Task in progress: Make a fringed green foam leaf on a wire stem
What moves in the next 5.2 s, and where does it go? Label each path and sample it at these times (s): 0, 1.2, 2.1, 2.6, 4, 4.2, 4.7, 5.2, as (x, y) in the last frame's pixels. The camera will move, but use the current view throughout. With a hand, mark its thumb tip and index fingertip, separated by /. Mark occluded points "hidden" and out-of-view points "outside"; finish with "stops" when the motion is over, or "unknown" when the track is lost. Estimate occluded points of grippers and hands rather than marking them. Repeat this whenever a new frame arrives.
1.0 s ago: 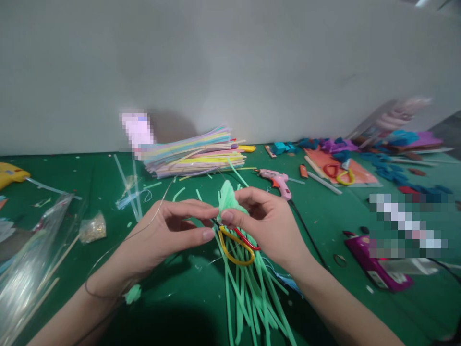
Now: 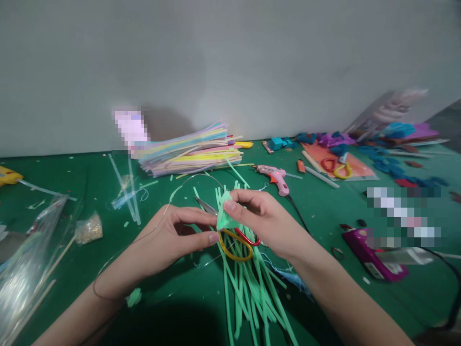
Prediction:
green leaf on a wire stem: (225, 212) (217, 201) (229, 174) (187, 225) (179, 225) (180, 228) (173, 232) (173, 232)
short green pipe cleaner: (238, 174) (238, 174) (238, 174) (238, 174) (202, 184) (191, 222) (175, 244) (165, 246)
left hand: (217, 238)/(222, 234) (208, 218)/(211, 208) (191, 204)/(193, 219) (175, 207)/(179, 198) (174, 218)/(178, 219) (173, 219)/(177, 221) (169, 248)/(173, 234) (165, 247)/(168, 243)
right hand: (221, 204)/(229, 218) (225, 193)/(230, 213) (239, 177)/(236, 191) (197, 212)/(202, 232) (218, 195)/(216, 191) (223, 223)/(213, 218) (213, 232)/(201, 228) (200, 237)/(190, 230)

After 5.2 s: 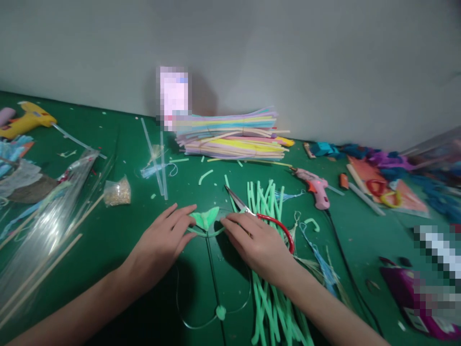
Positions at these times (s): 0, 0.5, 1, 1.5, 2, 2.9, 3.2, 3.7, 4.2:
green leaf on a wire stem: (206, 219) (206, 219) (208, 214) (189, 198) (201, 191) (212, 218) (212, 218) (217, 218) (218, 215)
short green pipe cleaner: (207, 235) (207, 232) (243, 227) (259, 206) (229, 212) (215, 230) (213, 229) (214, 230) (216, 226)
left hand: (194, 231)/(196, 227) (192, 232)/(191, 239) (214, 216)/(211, 212) (186, 187)/(186, 194) (196, 193)/(198, 185) (198, 227)/(195, 224) (197, 225)/(197, 226) (205, 229)/(210, 222) (210, 221)/(210, 226)
right hand: (233, 230)/(222, 220) (236, 230)/(226, 223) (268, 223)/(259, 219) (272, 212)/(266, 209) (264, 209)/(251, 205) (245, 228)/(233, 225) (238, 229)/(231, 226) (230, 236)/(225, 237) (222, 227)/(216, 230)

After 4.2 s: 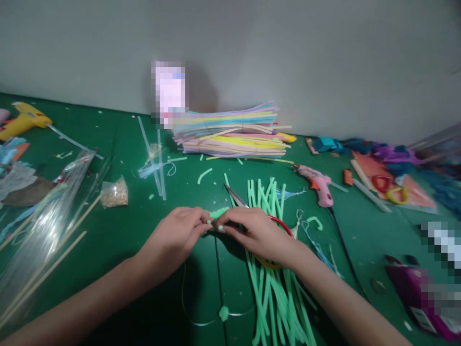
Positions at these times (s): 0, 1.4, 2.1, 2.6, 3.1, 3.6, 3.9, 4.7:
green leaf on a wire stem: (217, 215) (210, 219) (212, 218) (212, 217) (210, 217) (212, 222) stops
short green pipe cleaner: (214, 228) (210, 229) (206, 235) (206, 233) (210, 233) (201, 235) stops
left hand: (209, 222)/(209, 226) (210, 229)/(205, 233) (201, 229)/(193, 230) (205, 233)/(200, 237) (199, 227)/(197, 236) (204, 236)/(201, 233) (207, 236)/(202, 236) (209, 231)/(208, 237)
right hand: (221, 227)/(215, 231) (215, 231)/(208, 230) (221, 237)/(214, 234) (221, 247)/(210, 244) (232, 232)/(228, 233) (218, 239)/(221, 231) (214, 238)/(215, 233) (221, 229)/(219, 233)

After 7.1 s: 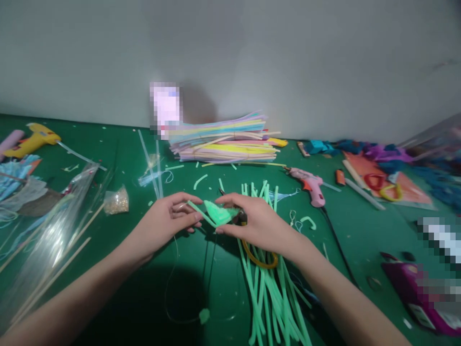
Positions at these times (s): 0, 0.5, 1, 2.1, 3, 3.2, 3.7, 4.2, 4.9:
green leaf on a wire stem: (220, 214) (211, 221) (206, 227) (211, 221) (206, 224) (203, 222) (200, 223) stops
short green pipe cleaner: (202, 214) (201, 230) (179, 255) (177, 253) (209, 231) (202, 235) stops
left hand: (206, 213)/(203, 207) (206, 217)/(202, 211) (202, 223)/(198, 218) (218, 234)/(205, 239) (197, 234)/(194, 238) (196, 241)/(192, 236) (196, 234)/(192, 241) (195, 240)/(201, 243) (196, 235)/(193, 239)
right hand: (218, 231)/(215, 206) (208, 240)/(205, 217) (224, 228)/(212, 210) (223, 227)/(219, 219) (244, 209)/(232, 207) (218, 232)/(214, 231) (213, 233)/(208, 233) (215, 230)/(211, 231) (208, 232)/(204, 228)

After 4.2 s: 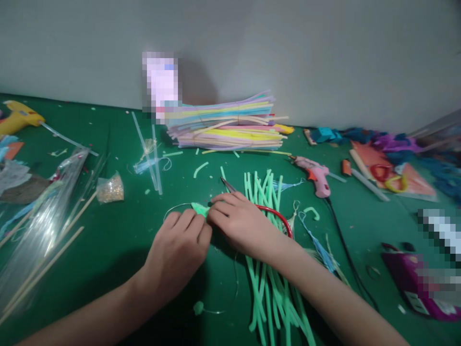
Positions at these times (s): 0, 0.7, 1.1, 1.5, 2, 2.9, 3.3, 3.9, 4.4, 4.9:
green leaf on a wire stem: (202, 210) (200, 211) (199, 210) (206, 210) (205, 213) (204, 212) (204, 208) (210, 201) (208, 200) (203, 204)
short green pipe cleaner: (203, 224) (203, 223) (200, 224) (215, 225) (208, 226) (212, 232) (209, 232) (203, 222) (203, 216) (203, 213)
left hand: (196, 230)/(201, 234) (197, 225)/(194, 229) (198, 225)/(196, 226) (205, 221)/(209, 222) (202, 226)/(201, 226) (199, 224)/(200, 228) (201, 226)/(202, 230) (207, 228)/(209, 211) (207, 228)/(207, 207) (201, 215)/(200, 215)
right hand: (216, 220)/(213, 221) (209, 223)/(205, 218) (208, 223)/(203, 221) (216, 223)/(209, 220) (218, 227)/(221, 229) (218, 221)/(213, 218) (219, 227)/(213, 226) (213, 223)/(211, 222) (209, 213)/(206, 214) (208, 211)/(206, 213)

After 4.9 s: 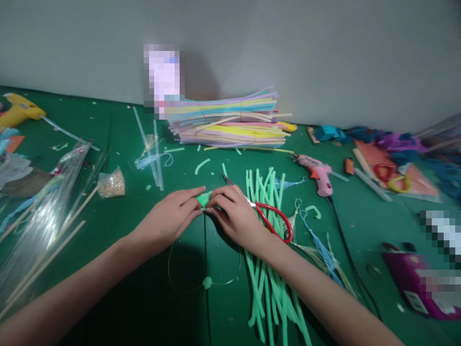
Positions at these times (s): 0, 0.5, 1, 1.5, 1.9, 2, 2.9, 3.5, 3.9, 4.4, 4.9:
green leaf on a wire stem: (205, 200) (209, 199) (210, 196) (210, 194) (210, 194) (211, 194) (212, 192) (213, 193) (217, 188) (221, 184) (234, 176)
short green pipe cleaner: (204, 210) (215, 207) (215, 206) (210, 204) (210, 210) (211, 206) (206, 195) (201, 200) (198, 199) (200, 190) (206, 167)
left hand: (202, 211)/(201, 211) (203, 209)/(201, 208) (195, 206)/(208, 203) (202, 205)/(204, 206) (201, 204)/(204, 207) (201, 205)/(204, 207) (211, 199)/(211, 197) (203, 201)/(202, 203) (189, 194)/(189, 203) (183, 182)/(183, 179) (222, 188)/(217, 199)
right hand: (209, 207)/(207, 209) (217, 211)/(219, 207) (222, 205)/(218, 206) (212, 206)/(209, 201) (211, 208)/(206, 210) (211, 207)/(205, 209) (217, 202)/(214, 204) (222, 204)/(216, 205) (226, 202)/(224, 206) (228, 200)/(225, 205) (228, 193)/(234, 199)

